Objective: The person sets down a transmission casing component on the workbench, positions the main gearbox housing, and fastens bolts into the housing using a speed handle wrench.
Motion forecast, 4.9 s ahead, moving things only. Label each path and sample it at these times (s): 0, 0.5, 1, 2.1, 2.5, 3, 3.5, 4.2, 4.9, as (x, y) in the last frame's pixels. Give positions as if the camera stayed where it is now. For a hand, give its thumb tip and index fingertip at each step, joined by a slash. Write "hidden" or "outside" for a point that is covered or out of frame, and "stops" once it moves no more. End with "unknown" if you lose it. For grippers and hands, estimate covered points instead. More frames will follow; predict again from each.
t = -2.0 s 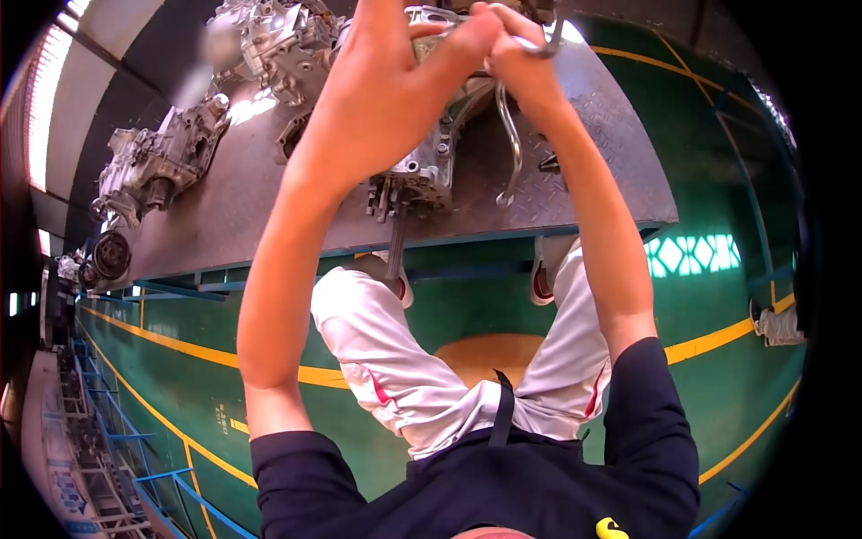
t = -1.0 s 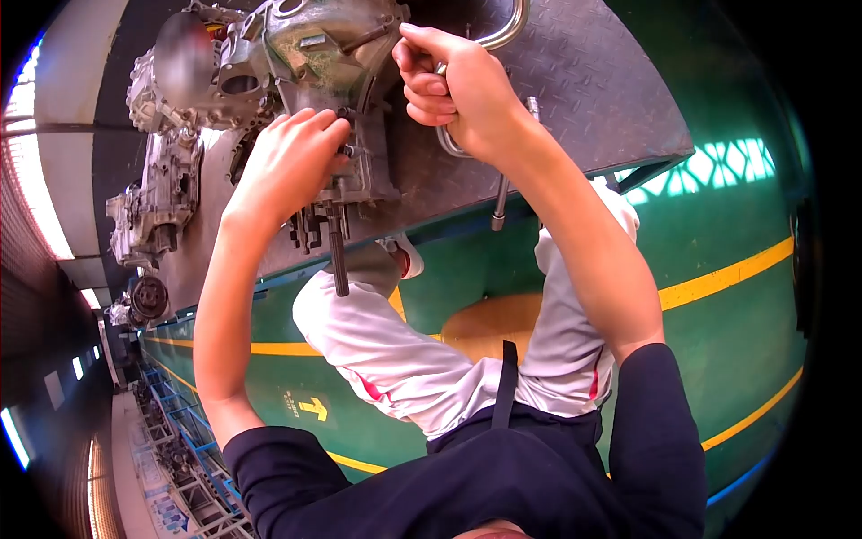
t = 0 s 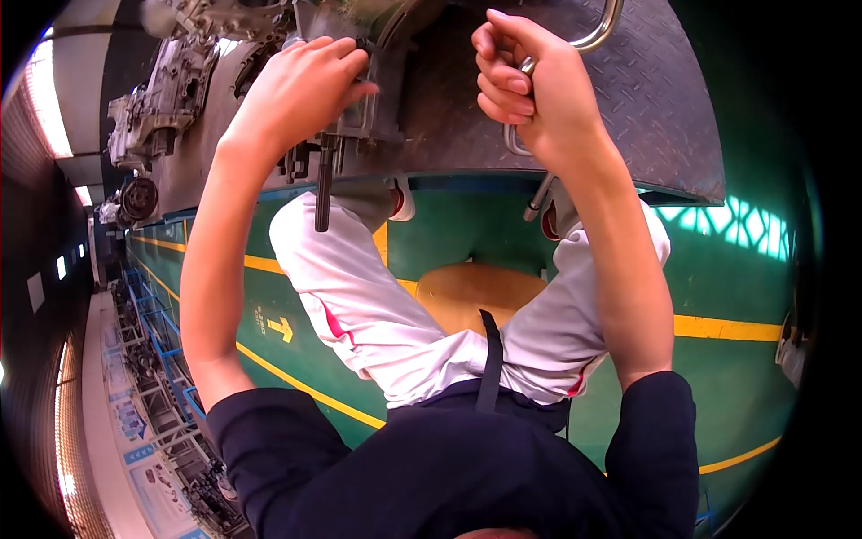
chrome speed handle wrench: (520, 92) (531, 95) (514, 90) (468, 56) (429, 102) (436, 114) (445, 114) stops
hex-head steel bolt: hidden hidden hidden (365, 70) (360, 72) (361, 67) (378, 56) (369, 65) (373, 65)
left hand: (365, 83)/(347, 66) (364, 82)/(350, 71) (357, 83)/(351, 64) (370, 70)/(362, 57) (361, 77)/(363, 59) (360, 74)/(360, 55) (365, 70)/(368, 50) stops
right hand: (497, 16)/(491, 51) (498, 41)/(494, 76) (475, 36)/(474, 77) (441, 19)/(430, 45) (389, 45)/(377, 62) (408, 29)/(395, 43) (408, 30)/(396, 45) (422, 31)/(401, 49) (428, 29)/(402, 46)

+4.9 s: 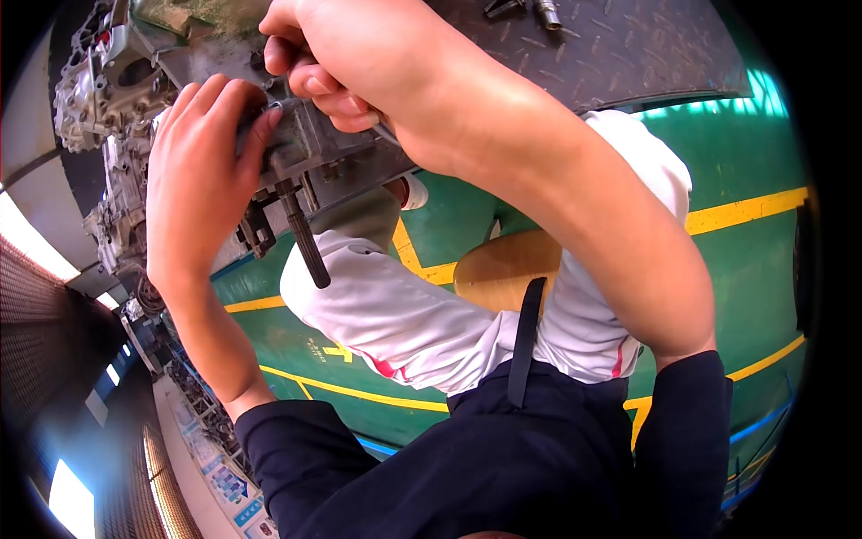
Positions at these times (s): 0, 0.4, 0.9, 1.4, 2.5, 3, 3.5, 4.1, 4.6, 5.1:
chrome speed handle wrench: (382, 128) (382, 128) (383, 128) (386, 128) (331, 58) (302, 72) (313, 77) (316, 80) hidden (14, 203)
hex-head steel bolt: (269, 105) (269, 107) (266, 104) (274, 107) (255, 120) (236, 97) (248, 87) (272, 106) stops
left hand: (269, 115)/(257, 93) (268, 114)/(250, 98) (271, 109)/(249, 98) (275, 105)/(250, 103) (160, 176)/(167, 171) (179, 193)/(190, 182) (206, 186)/(210, 177) (211, 183)/(220, 171) (192, 168)/(200, 158) (91, 149)/(90, 117)
right hand: (295, 33)/(275, 74) (298, 35)/(277, 75) (298, 33)/(278, 74) (301, 30)/(282, 73) (267, 116)/(276, 109) (234, 125)/(244, 99) (248, 108)/(252, 86) (274, 129)/(274, 101) unknown

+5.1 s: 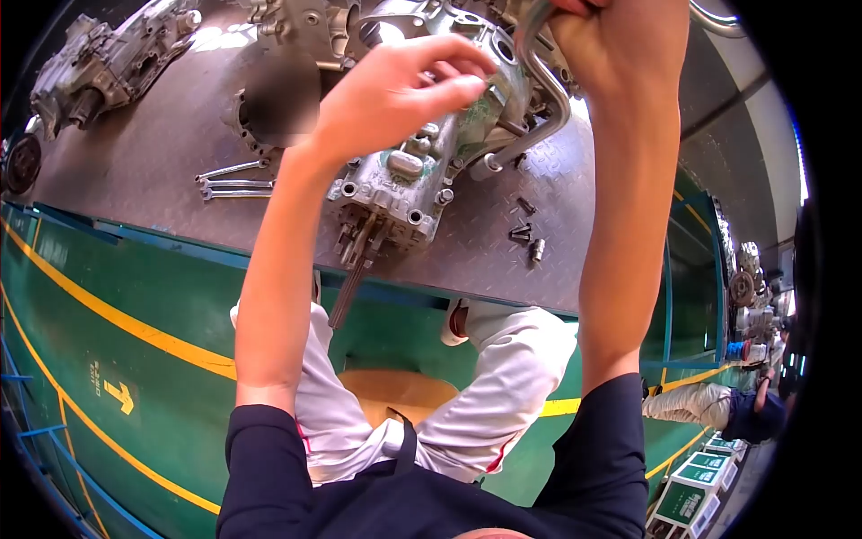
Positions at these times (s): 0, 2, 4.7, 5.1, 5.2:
chrome speed handle wrench: (539, 47) hidden outside outside (456, 3)

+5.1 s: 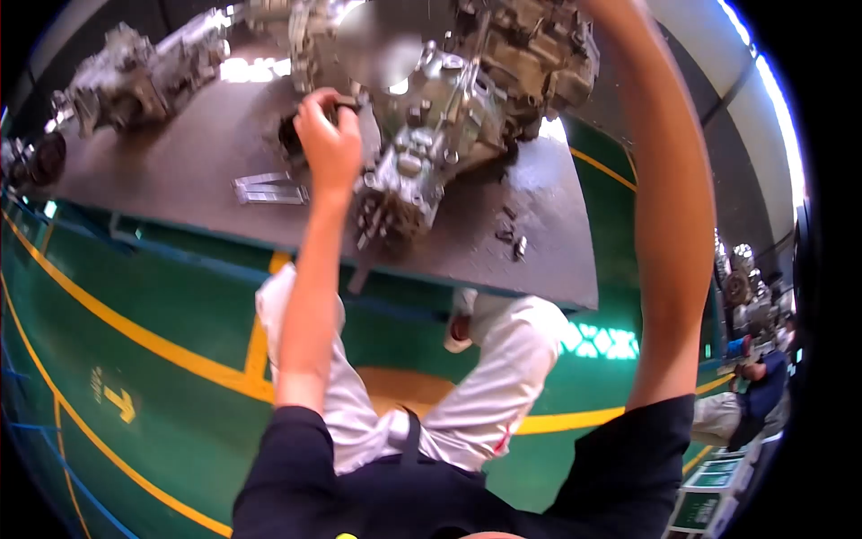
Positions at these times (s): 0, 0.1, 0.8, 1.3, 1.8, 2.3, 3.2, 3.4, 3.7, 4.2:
chrome speed handle wrench: (477, 47) (433, 57) (555, 102) (501, 19) (463, 8) (542, 51) (554, 88) (548, 74) (443, 54) (421, 79)
left hand: (337, 109)/(323, 97) (320, 105)/(308, 97) (332, 116)/(325, 113) (347, 117)/(344, 113) (360, 122)/(357, 118) (360, 125)/(356, 120) (351, 134)/(347, 130) (353, 147)/(355, 144) (347, 135)/(359, 135) (341, 124)/(355, 124)

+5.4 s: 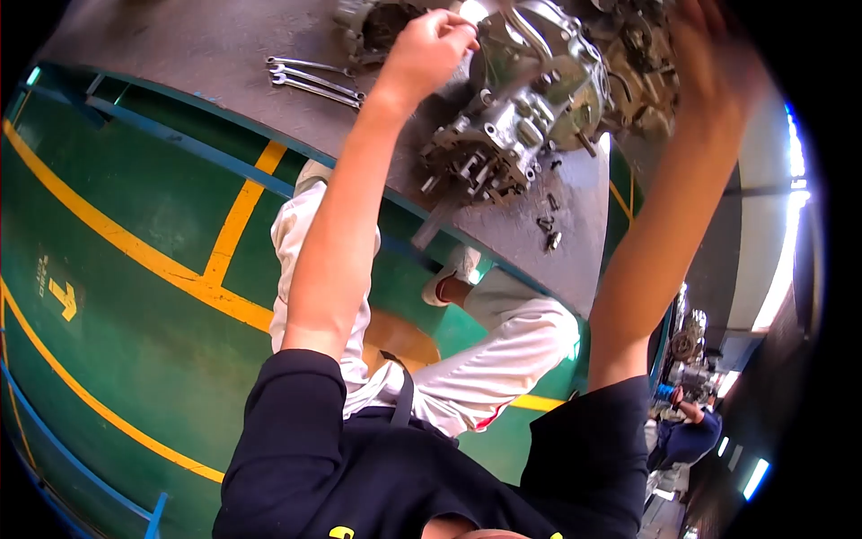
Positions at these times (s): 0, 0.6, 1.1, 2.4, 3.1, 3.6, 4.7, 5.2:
chrome speed handle wrench: (532, 27) (592, 23) (638, 26) (587, 37) (676, 47) (710, 90) hidden hidden
left hand: (465, 30)/(470, 33) (582, 20)/(594, 2) outside (636, 14)/outside (392, 60)/(406, 61) (547, 64)/(546, 60) unknown

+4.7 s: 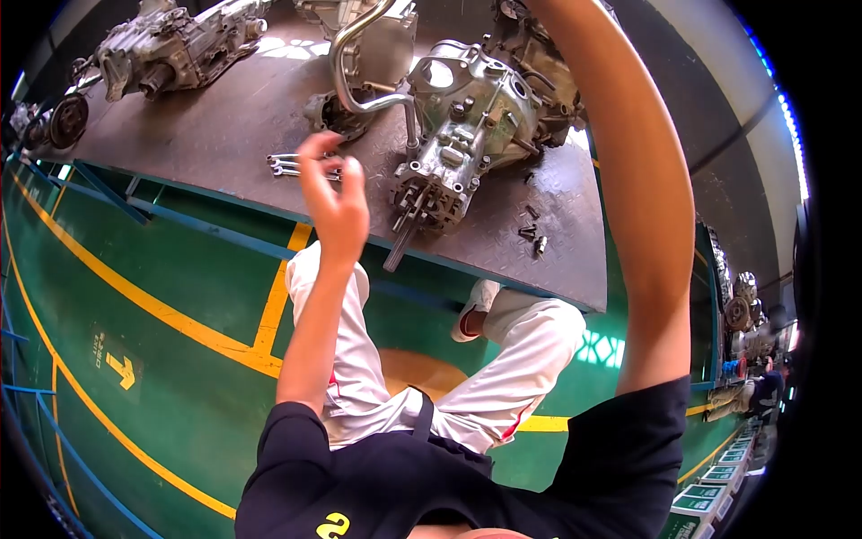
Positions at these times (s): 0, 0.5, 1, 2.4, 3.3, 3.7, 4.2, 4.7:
chrome speed handle wrench: hidden hidden (495, 85) hidden (530, 33) outside (480, 39) (521, 44)

